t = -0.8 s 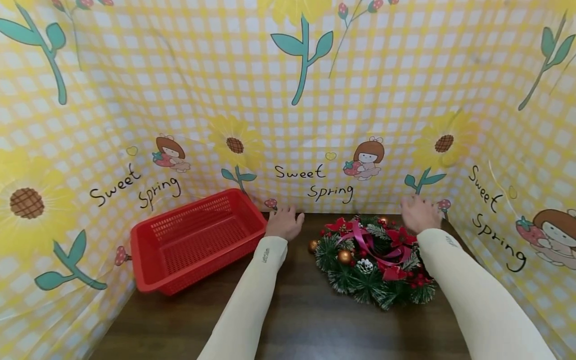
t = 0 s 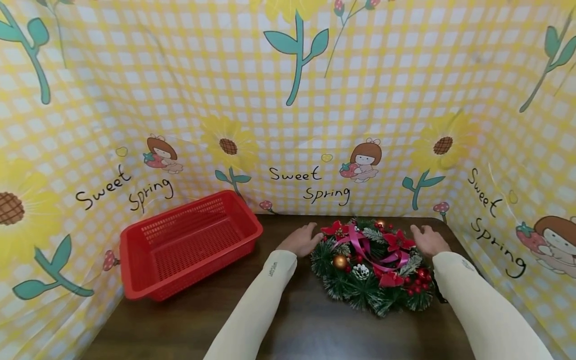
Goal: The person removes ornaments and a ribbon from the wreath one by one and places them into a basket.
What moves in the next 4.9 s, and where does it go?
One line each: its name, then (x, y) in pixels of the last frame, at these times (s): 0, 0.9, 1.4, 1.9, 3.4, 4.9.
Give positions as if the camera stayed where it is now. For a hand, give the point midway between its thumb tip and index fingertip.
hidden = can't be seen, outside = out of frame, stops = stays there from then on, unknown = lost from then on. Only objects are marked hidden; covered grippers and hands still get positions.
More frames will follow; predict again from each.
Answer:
green Christmas wreath: (373, 264) (368, 266) (357, 273) (348, 279) (337, 286) (334, 285)
red ball ornament: (423, 273) (423, 273) (423, 273) (423, 273) (423, 273) (378, 291)
left hand: (309, 227) (314, 234) (302, 240) (291, 246) (279, 248) (358, 299)
right hand: (406, 224) (388, 234) (379, 238) (373, 242) (365, 261) (371, 297)

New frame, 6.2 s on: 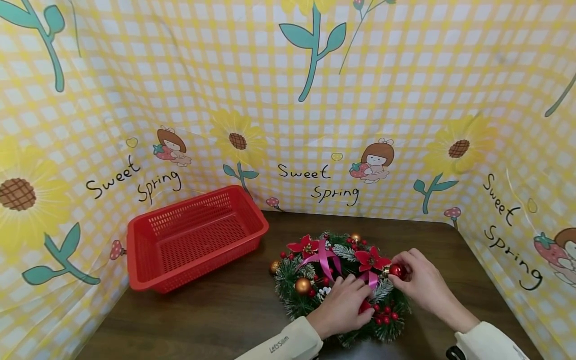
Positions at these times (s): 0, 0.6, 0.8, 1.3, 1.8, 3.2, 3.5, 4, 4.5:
red ball ornament: (396, 271) (396, 271) (398, 270) (396, 272) (386, 272) (385, 270) (383, 265) (374, 263) (368, 263)
left hand: (363, 304) (368, 291) (367, 291) (361, 284) (367, 275) (361, 264) (363, 261) (363, 263) (359, 263)
right hand: (380, 271) (380, 271) (381, 269) (378, 272) (367, 270) (367, 267) (366, 262) (361, 253) (356, 251)

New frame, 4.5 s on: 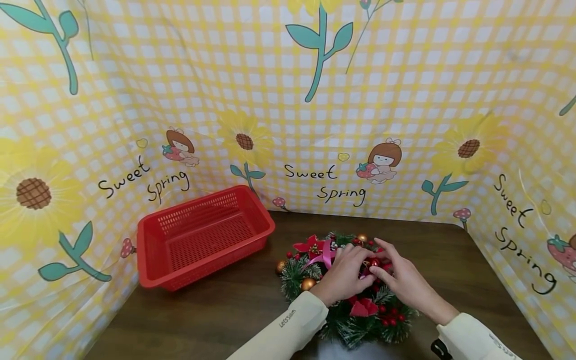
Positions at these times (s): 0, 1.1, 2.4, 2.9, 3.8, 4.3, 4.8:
red ball ornament: (374, 264) (306, 233) (226, 234) hidden hidden hidden (204, 257)
left hand: (365, 264) (298, 232) (218, 235) (216, 246) (209, 250) (221, 226) (260, 224)
right hand: (362, 252) (378, 269) stops

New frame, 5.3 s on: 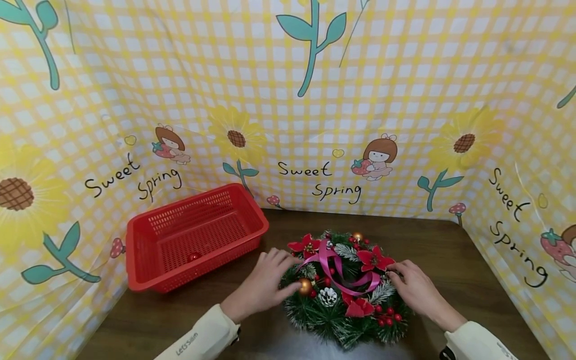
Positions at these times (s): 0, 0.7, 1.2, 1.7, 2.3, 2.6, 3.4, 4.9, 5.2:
gold ball ornament: (304, 286) (306, 288) (304, 274) (304, 263) (305, 263) (307, 265) (310, 264) (314, 262) (311, 257)
left hand: (292, 272) (304, 286) (302, 275) (302, 263) (303, 263) (304, 265) (308, 263) (310, 261) (306, 257)
right hand: (375, 269) (375, 269) (375, 269) (375, 269) (349, 263) (313, 277) (307, 268) (317, 265) (314, 262)

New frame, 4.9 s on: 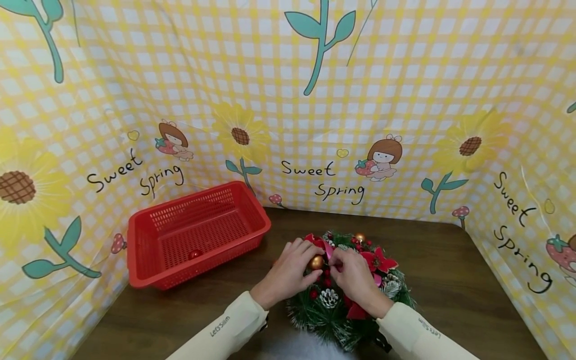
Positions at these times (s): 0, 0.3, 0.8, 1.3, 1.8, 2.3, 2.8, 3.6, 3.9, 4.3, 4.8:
gold ball ornament: (317, 262) (313, 257) (296, 246) (253, 227) (220, 225) (210, 245) hidden hidden hidden hidden hidden
left hand: (313, 261) (309, 257) (293, 246) (250, 227) (217, 224) (199, 243) (189, 252) (180, 253) unknown
right hand: (320, 265) (316, 262) (321, 259) (355, 261) (368, 267) stops

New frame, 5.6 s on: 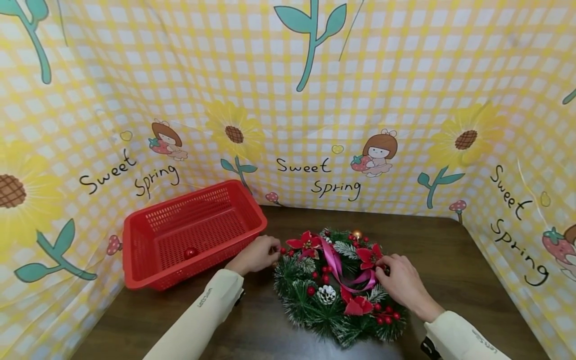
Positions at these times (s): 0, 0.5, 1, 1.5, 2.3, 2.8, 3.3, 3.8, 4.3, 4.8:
right hand: (365, 266) (365, 266) (365, 266) (365, 266) (365, 266) (365, 267) (365, 266) (365, 267) (361, 258) (283, 245)

